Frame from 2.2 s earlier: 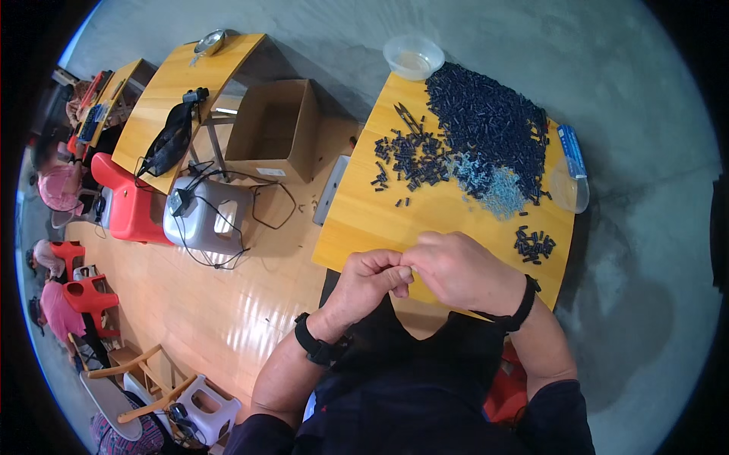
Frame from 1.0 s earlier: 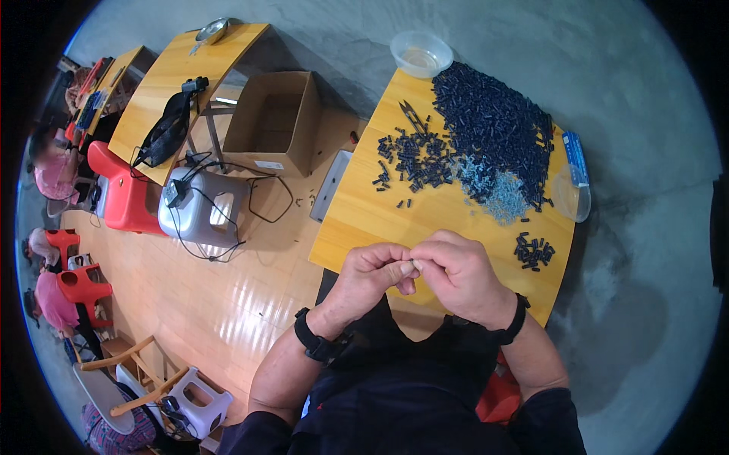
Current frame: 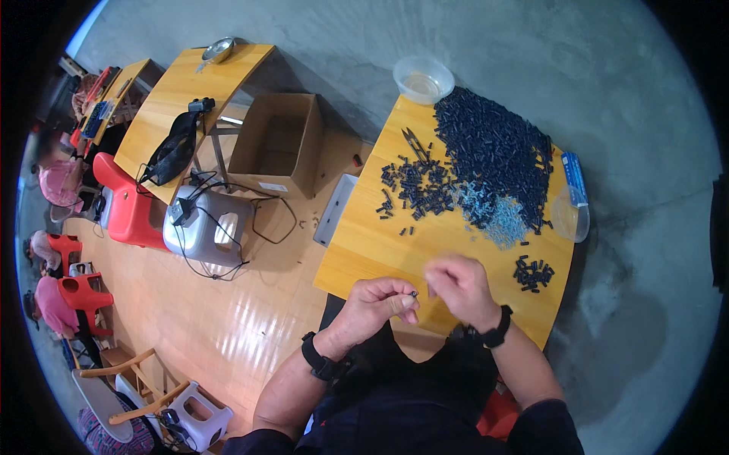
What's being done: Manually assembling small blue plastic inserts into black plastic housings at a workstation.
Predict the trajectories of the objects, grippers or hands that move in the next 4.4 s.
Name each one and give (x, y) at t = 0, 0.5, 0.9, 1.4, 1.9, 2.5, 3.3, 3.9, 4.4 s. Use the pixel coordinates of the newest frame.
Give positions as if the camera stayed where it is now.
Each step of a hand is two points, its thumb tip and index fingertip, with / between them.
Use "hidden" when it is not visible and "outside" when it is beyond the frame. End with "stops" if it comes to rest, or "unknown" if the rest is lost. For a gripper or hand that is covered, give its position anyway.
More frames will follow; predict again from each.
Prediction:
black plastic housing: (415, 295) (400, 287) (404, 284) (427, 299) (438, 311) (437, 306) (436, 298) (439, 295) (438, 292)
small black plastic plug: (403, 231) (421, 249) (437, 268) (462, 295) (451, 316) (447, 308) (442, 299) (444, 295) (441, 291)
tiny blue insert: (415, 293) (401, 286) (405, 283) (428, 298) (440, 310) (438, 305) hidden hidden hidden
left hand: (410, 297)/(415, 298) (396, 291)/(401, 290) (400, 288)/(406, 285) (422, 305)/(428, 301) (433, 316)/(441, 309) (432, 311)/(440, 307) (432, 302)/(440, 300) (436, 299)/(441, 298) (436, 295)/(444, 292)
right hand: (426, 278)/(423, 273) (410, 235)/(408, 232) (429, 232)/(425, 228) (467, 289)/(459, 282) (454, 312)/(450, 304) (449, 309)/(445, 300) (446, 302)/(443, 295) (450, 291)/(441, 293) (448, 282)/(441, 287)

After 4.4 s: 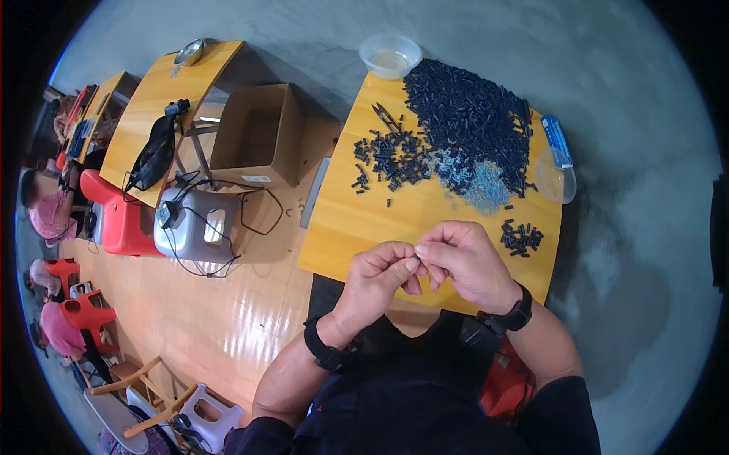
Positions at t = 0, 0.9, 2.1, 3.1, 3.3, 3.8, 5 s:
black plastic housing: (416, 258) (411, 259) (420, 258) hidden hidden hidden (444, 259)
small black plastic plug: (417, 256) (411, 257) (422, 256) hidden hidden hidden (444, 259)
left hand: (414, 261)/(423, 258) (408, 261)/(419, 261) (414, 263)/(427, 251) (415, 267)/(423, 249) (419, 277)/(427, 260) (414, 289)/(424, 273) (418, 271)/(420, 261)
right hand: (423, 246)/(418, 253) (417, 249)/(411, 257) (428, 234)/(428, 282) (419, 243)/(422, 282) (417, 255)/(427, 292) (411, 270)/(417, 299) (450, 257)/(446, 271)

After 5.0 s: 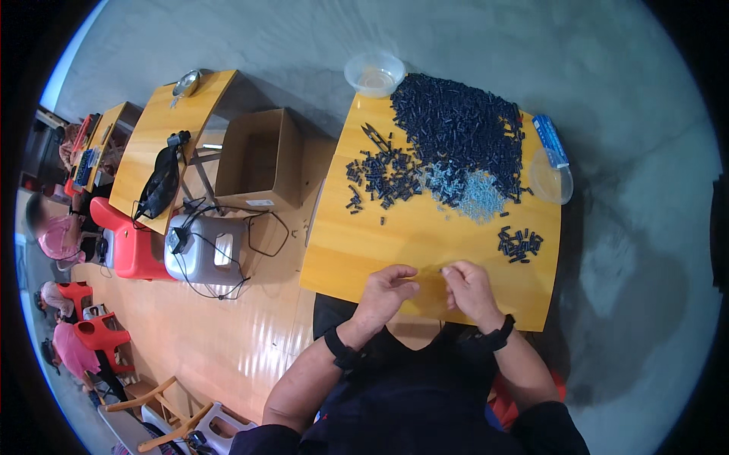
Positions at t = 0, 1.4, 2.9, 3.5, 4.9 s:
black plastic housing: hidden hidden (403, 282) (397, 281) (379, 272)
left hand: (415, 285)/(417, 274) (386, 269)/(388, 268) (401, 289)/(400, 277) (399, 291)/(399, 282) (377, 277)/(380, 272)
right hand: (446, 268)/(444, 282) (371, 204)/(362, 196) (410, 285)/(404, 281) (401, 286)/(398, 282) (455, 227)/(454, 224)

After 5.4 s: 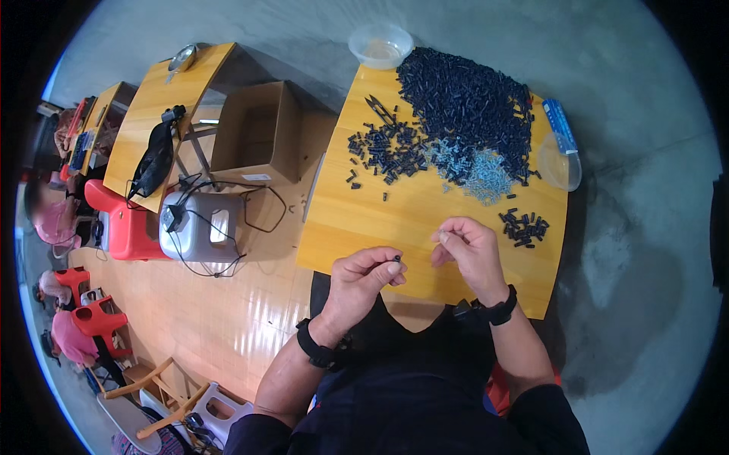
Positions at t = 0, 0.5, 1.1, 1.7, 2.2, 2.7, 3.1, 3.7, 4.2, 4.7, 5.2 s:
black plastic housing: (396, 258) (406, 276) (408, 282) (408, 280) (409, 276) (401, 272) (395, 269) (384, 259) (406, 281) stops
small black plastic plug: (385, 196) (385, 196) (385, 196) (385, 196) (385, 196) (385, 196) (389, 198) (394, 202) (418, 277) (417, 286) (414, 287)
tiny blue insert: (439, 233) (415, 271) (410, 282) (409, 282) (410, 277) (402, 272) (396, 269) (385, 258) (407, 280) stops
left hand: (394, 266)/(399, 255) (403, 285)/(410, 275) (405, 289)/(409, 281) (407, 285)/(411, 279) (406, 282)/(411, 277) (405, 291)/(409, 289) (392, 276)/(396, 271) (381, 264)/(386, 259) (402, 286)/(410, 278) (402, 294)/(411, 286) (404, 292)/(411, 287)
right hand: (444, 234)/(439, 233) (426, 274)/(417, 273) (421, 282)/(414, 279) (420, 279)/(414, 275) (422, 281)/(417, 275) (419, 289)/(413, 290) (391, 200)/(400, 200) (400, 197)/(400, 204) (433, 265)/(425, 267) (430, 280)/(421, 283) (427, 279)/(420, 284)

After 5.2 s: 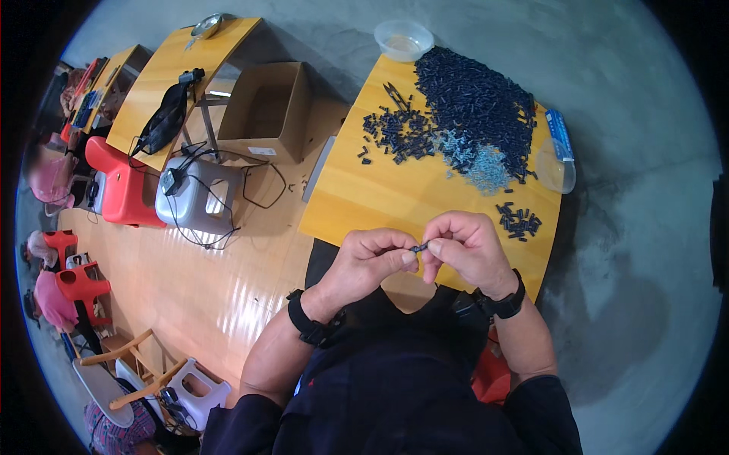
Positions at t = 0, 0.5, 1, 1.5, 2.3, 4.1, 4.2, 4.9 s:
black plastic housing: (415, 249) (414, 247) (416, 245) (426, 232) (423, 240) hidden hidden hidden
small black plastic plug: (423, 247) (420, 244) (420, 239) (429, 224) (430, 238) hidden hidden hidden
left hand: (410, 255)/(416, 252) (410, 253)/(415, 251) (416, 250)/(420, 251) (425, 235)/(435, 237) (421, 247)/(427, 242) (408, 256)/(415, 246) (408, 256)/(415, 242) (371, 225)/(374, 222)
right hand: (434, 243)/(427, 247) (430, 242)/(425, 245) (429, 241)/(424, 246) (436, 226)/(425, 227) (433, 215)/(427, 265) (416, 234)/(408, 265) (413, 239)/(414, 256) (497, 215)/(507, 216)

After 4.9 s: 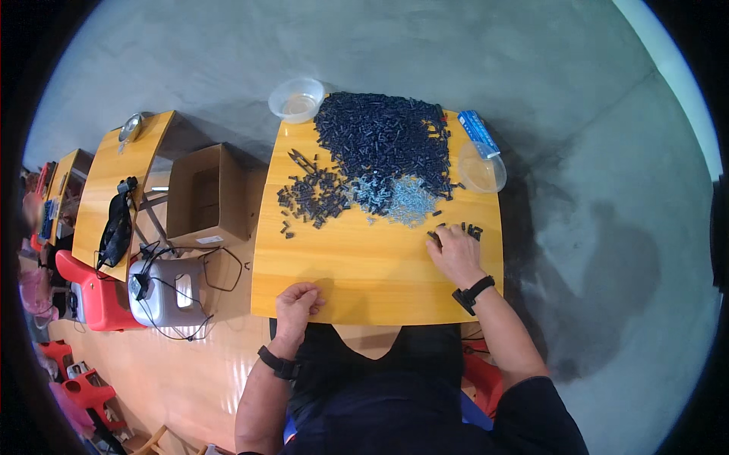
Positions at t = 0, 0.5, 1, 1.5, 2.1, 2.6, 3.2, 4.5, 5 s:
black plastic housing: hidden hidden hidden hidden hidden hidden (331, 247) hidden (341, 303)
left hand: (315, 292)/(317, 288) (320, 292)/(322, 291) (323, 294)/(325, 294) (324, 295)/(326, 294) (311, 281)/(309, 273) (310, 267)/(309, 262) (312, 270)/(310, 258) (343, 309)/(347, 312) (340, 309)/(342, 309)
right hand: (433, 242)/(445, 239) (399, 241)/(407, 239) (345, 221)/(345, 209) (350, 229)/(348, 218) (344, 233)/(341, 222) (339, 230)/(338, 226) (339, 245)/(332, 246) (348, 302)/(343, 305) (380, 229)/(377, 225)

